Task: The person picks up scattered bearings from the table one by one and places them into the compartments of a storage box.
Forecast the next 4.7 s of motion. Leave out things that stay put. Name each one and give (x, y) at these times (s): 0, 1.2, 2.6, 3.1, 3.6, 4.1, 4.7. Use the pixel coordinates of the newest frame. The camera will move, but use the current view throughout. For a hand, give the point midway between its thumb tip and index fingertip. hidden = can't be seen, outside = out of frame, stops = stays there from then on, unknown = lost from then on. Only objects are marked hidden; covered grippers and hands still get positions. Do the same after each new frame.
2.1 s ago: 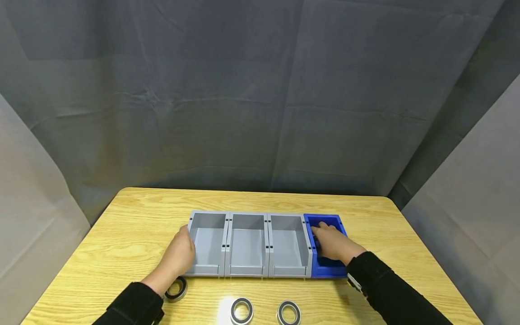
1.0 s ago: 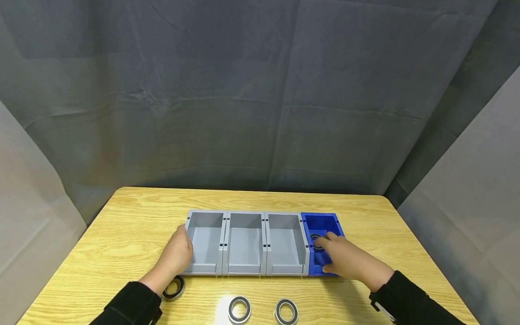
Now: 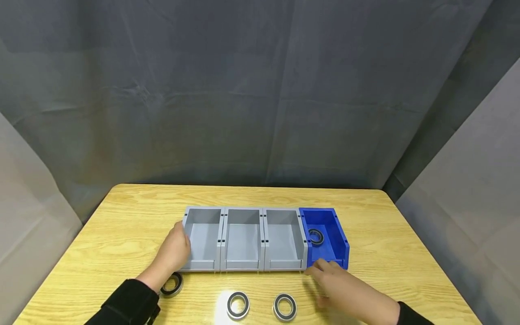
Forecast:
black and silver ring bearing: (284, 307) (283, 310) (283, 298) (285, 281) (283, 258) (279, 243) hidden
right hand: (311, 289) (271, 316) (278, 301) (282, 284) (281, 260) (277, 244) unknown

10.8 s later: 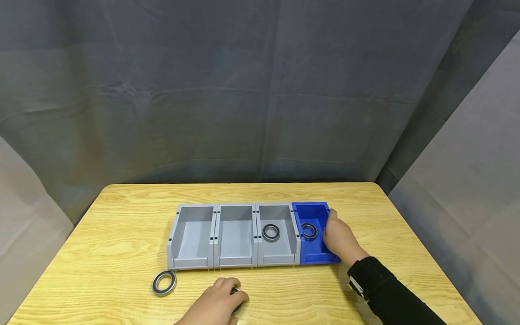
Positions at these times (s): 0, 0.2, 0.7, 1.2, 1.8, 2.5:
black and silver ring bearing: (232, 302) (233, 301) (234, 299) (234, 293) (236, 265) hidden
left hand: (247, 307) (254, 314) (253, 315) (252, 310) (243, 272) (246, 237)

